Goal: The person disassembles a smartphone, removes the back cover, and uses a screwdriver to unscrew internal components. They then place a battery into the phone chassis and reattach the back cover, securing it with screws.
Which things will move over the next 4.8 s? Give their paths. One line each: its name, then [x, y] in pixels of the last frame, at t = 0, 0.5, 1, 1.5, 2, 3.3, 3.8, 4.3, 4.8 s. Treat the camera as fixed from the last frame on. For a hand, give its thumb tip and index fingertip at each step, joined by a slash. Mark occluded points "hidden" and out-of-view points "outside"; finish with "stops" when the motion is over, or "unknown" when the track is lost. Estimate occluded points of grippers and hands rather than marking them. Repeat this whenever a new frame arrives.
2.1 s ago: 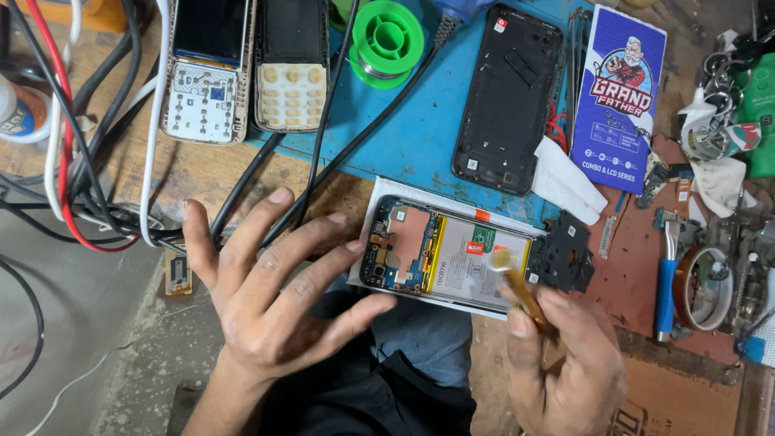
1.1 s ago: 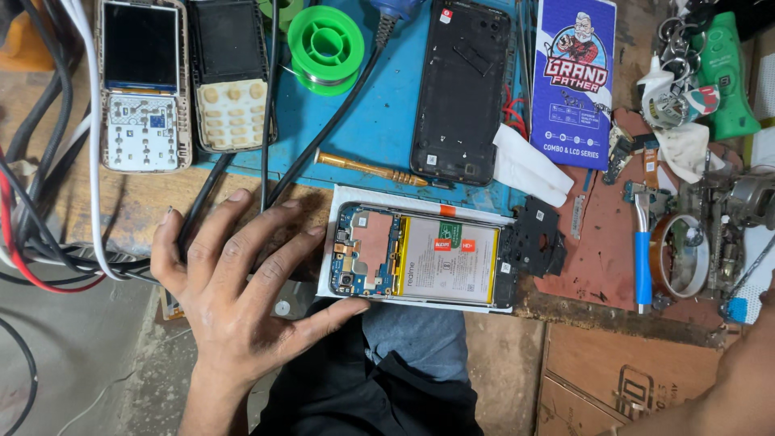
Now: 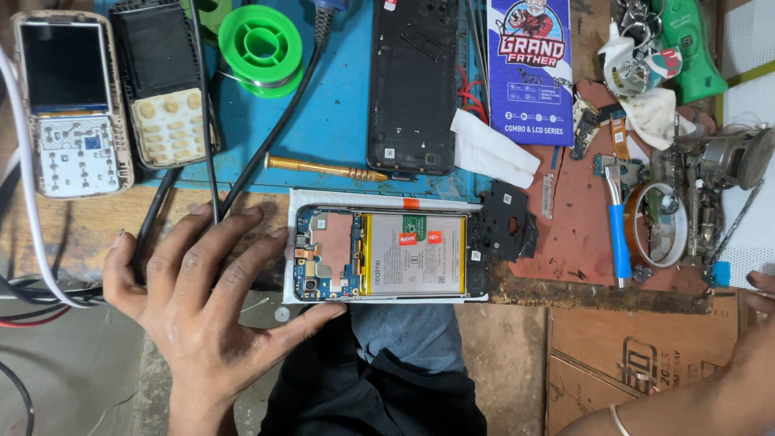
metal tweezers: [477, 51] [477, 51] [477, 51] [472, 34] [532, 216] [378, 331] [355, 348] [389, 332] [414, 286]
left hand: [341, 301]/[274, 241] [341, 300]/[276, 236] [337, 305]/[271, 240] [332, 298]/[267, 235] [324, 302]/[257, 239] [331, 309]/[267, 244] [331, 310]/[270, 248] [326, 324]/[280, 256] [353, 324]/[304, 257]
right hand: outside/[760, 286] [742, 226]/[729, 212] [559, 121]/[575, 97] [484, 69]/[499, 70] [589, 200]/[586, 206] [339, 307]/[356, 284] [335, 323]/[339, 308] [365, 316]/[382, 294] [385, 278]/[399, 247]

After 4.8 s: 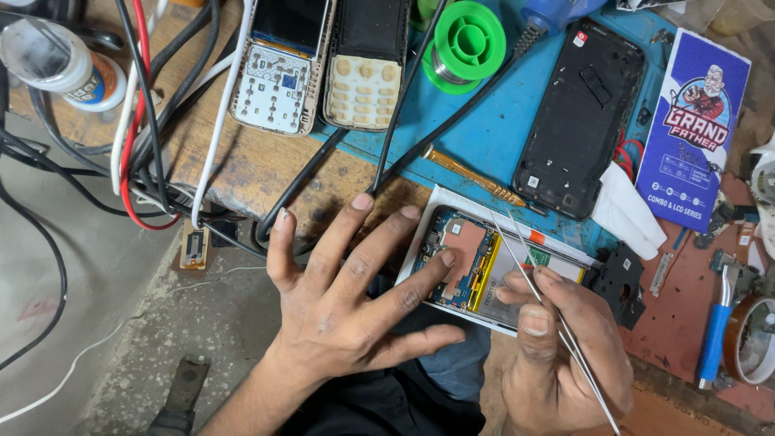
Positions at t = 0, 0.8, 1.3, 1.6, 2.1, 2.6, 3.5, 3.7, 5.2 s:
metal tweezers: [559, 322] [729, 214] [566, 175] [570, 167] [434, 254] [416, 263] [556, 249] [551, 259] [547, 252]
right hand: [532, 305]/[538, 278] [701, 224]/[716, 204] [541, 177]/[541, 148] [539, 178]/[550, 153] [454, 265]/[431, 234] [437, 269]/[415, 233] [514, 260]/[512, 226] [508, 264]/[506, 237] [495, 262]/[498, 237]

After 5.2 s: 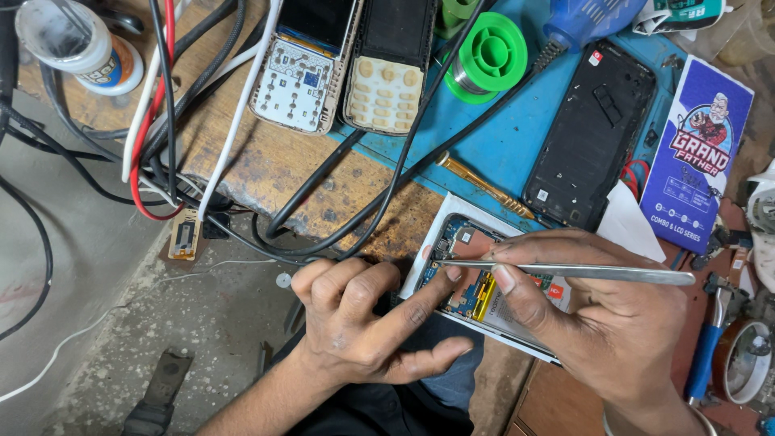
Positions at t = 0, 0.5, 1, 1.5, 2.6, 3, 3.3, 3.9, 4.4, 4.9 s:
metal tweezers: [564, 270] [563, 270] [607, 258] [607, 263] [701, 277] [680, 290] [770, 307] [600, 230] [542, 239] [530, 229]
black plastic motherboard cover: [634, 321] [634, 321] [634, 321] [634, 321] [634, 321] [641, 305] [647, 317] [503, 263] [468, 267] [469, 262]
left hand: [473, 345]/[451, 274] [475, 342]/[453, 271] [471, 330]/[443, 266] [479, 328]/[436, 263] [463, 319]/[431, 264] [457, 316]/[419, 261] [452, 318]/[410, 280] [451, 322]/[432, 286] [449, 313]/[423, 296] [447, 310]/[426, 307]
right hand: [507, 275]/[511, 250] [505, 273]/[508, 250] [553, 254]/[565, 234] [550, 257]/[565, 237] [641, 298]/[672, 271] [629, 324]/[651, 288] [662, 300]/[677, 266] [533, 252]/[545, 217] [487, 268]/[502, 232] [475, 268]/[499, 229]

